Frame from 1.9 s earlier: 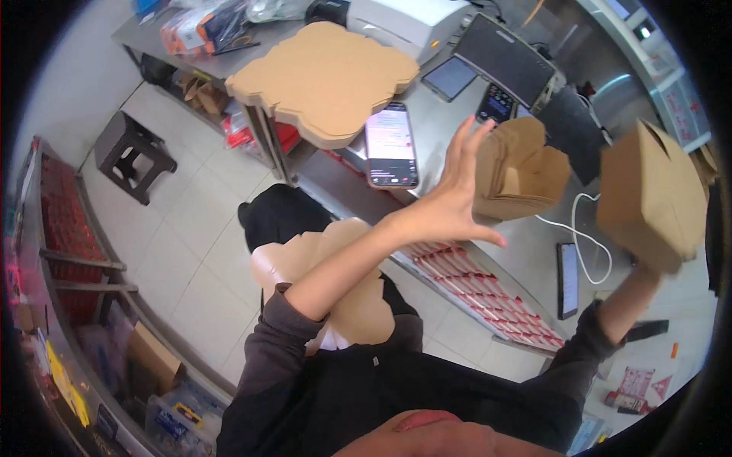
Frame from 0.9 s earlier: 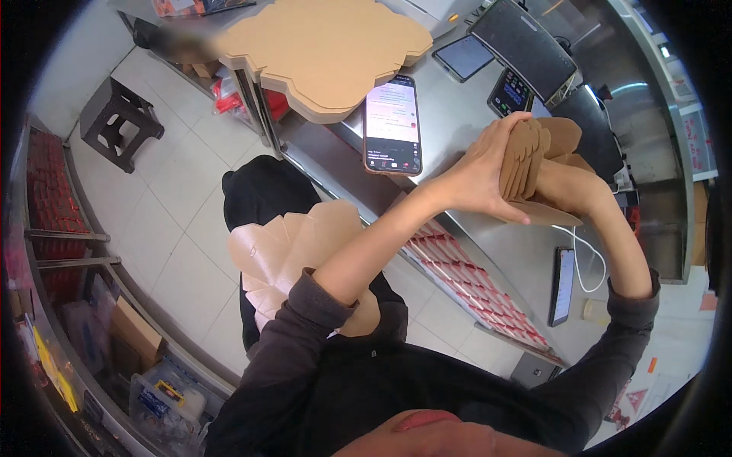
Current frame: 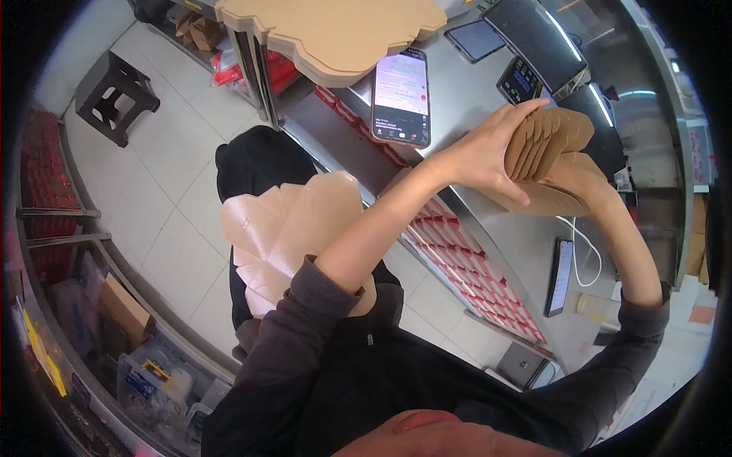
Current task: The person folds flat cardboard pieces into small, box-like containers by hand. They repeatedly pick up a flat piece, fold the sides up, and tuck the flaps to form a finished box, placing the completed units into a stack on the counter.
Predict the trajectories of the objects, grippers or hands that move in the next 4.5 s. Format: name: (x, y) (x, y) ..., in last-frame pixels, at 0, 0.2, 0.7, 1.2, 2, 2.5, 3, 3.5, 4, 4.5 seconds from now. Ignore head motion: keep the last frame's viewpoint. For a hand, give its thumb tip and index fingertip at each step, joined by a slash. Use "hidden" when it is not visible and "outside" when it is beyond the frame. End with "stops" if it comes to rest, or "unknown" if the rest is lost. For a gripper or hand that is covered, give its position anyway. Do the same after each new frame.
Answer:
brown cardboard box blank: (293, 234) (293, 234) (293, 234) (293, 234) (310, 257) (313, 242) (253, 191) (278, 200) (294, 230) (255, 214)
left hand: (524, 205)/(548, 104) (526, 207)/(550, 105) (516, 205)/(540, 101) (522, 210)/(541, 112) (267, 238)/(273, 205) (283, 255)/(285, 234) (222, 271)/(206, 244) (224, 278)/(218, 242) (275, 275)/(274, 249) (262, 245)/(247, 219)
right hand: (529, 189)/(508, 162) (524, 195)/(504, 159) (536, 195)/(505, 172) (619, 200)/(624, 176) (304, 220)/(290, 196) (330, 228)/(322, 211) (350, 199)/(343, 183) (369, 206)/(360, 194) (341, 188)/(379, 147) (300, 208)/(310, 196)

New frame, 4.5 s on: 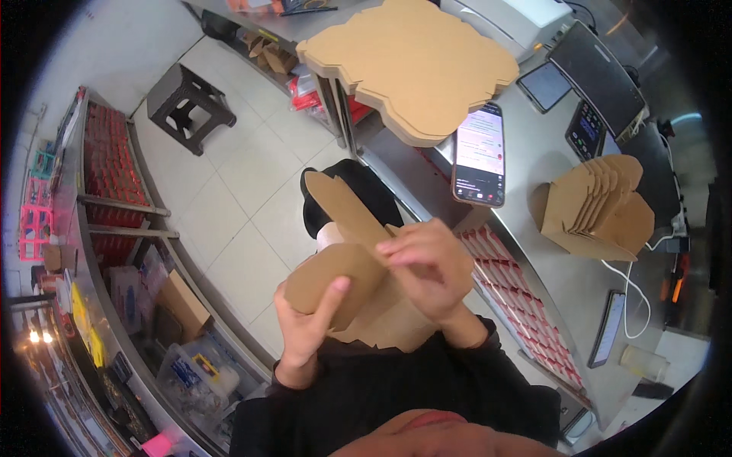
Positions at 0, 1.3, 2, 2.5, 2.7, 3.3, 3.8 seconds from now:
brown cardboard box blank: (343, 260) (352, 267) (351, 260) (358, 300) (347, 302) (322, 243) (329, 241)
left hand: (346, 286)/(333, 261) (347, 293)/(340, 286) (347, 337)/(358, 339) (331, 358)/(335, 358) (328, 348)/(334, 339) (318, 282)/(306, 257) (331, 271)/(320, 247)
right hand: (383, 259)/(395, 252) (380, 296)/(386, 266) (424, 263)/(416, 244) (422, 297)/(426, 290) (393, 299)/(395, 287) (360, 302)/(364, 294) (357, 287)/(377, 267)

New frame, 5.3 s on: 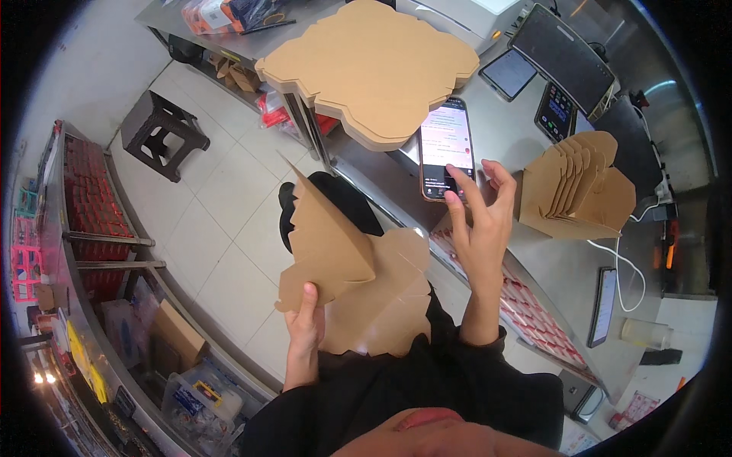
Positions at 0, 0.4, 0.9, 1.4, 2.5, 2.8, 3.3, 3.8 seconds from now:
brown cardboard box blank: (325, 251) (338, 249) (334, 252) (327, 265) (337, 328) (343, 350) stops
left hand: (308, 286)/(303, 261) (317, 282)/(314, 256) (317, 285)/(314, 254) (310, 272)/(308, 250) (328, 323)/(330, 317) (339, 353)/(342, 345) (336, 351)/(340, 341) (339, 349)/(327, 344)
right hand: (451, 194)/(456, 171) (427, 229)/(432, 197) (336, 271)/(337, 216) (335, 251)/(332, 231) (356, 325)/(345, 321) (361, 359)/(351, 361) (358, 358)/(354, 362) (357, 355)/(358, 337)

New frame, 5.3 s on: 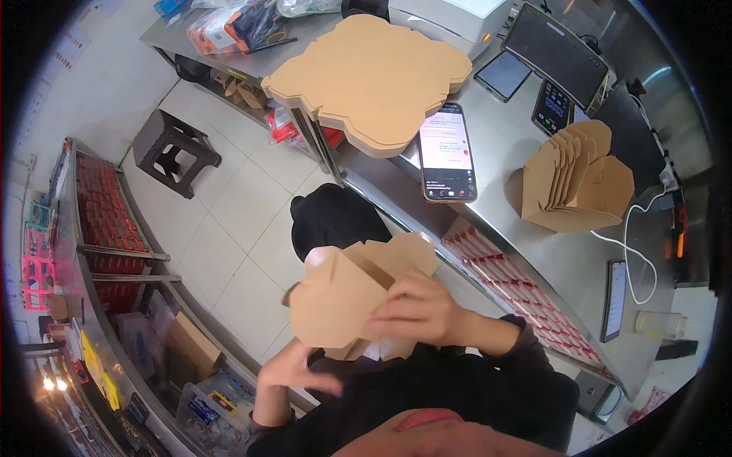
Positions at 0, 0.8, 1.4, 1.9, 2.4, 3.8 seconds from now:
brown cardboard box blank: (341, 299) (333, 287) (340, 277) (372, 298) (331, 270) (624, 134)
left hand: (336, 374)/(335, 320) (340, 305)/(323, 285) (348, 308)/(334, 284) (351, 325)/(283, 276) (354, 300)/(278, 253) (564, 228)/(564, 97)
right hand: (388, 324)/(374, 321) (362, 315)/(378, 314) (357, 321)/(382, 223) (424, 285)/(378, 271) (454, 206)/(465, 179) (622, 148)/(609, 117)

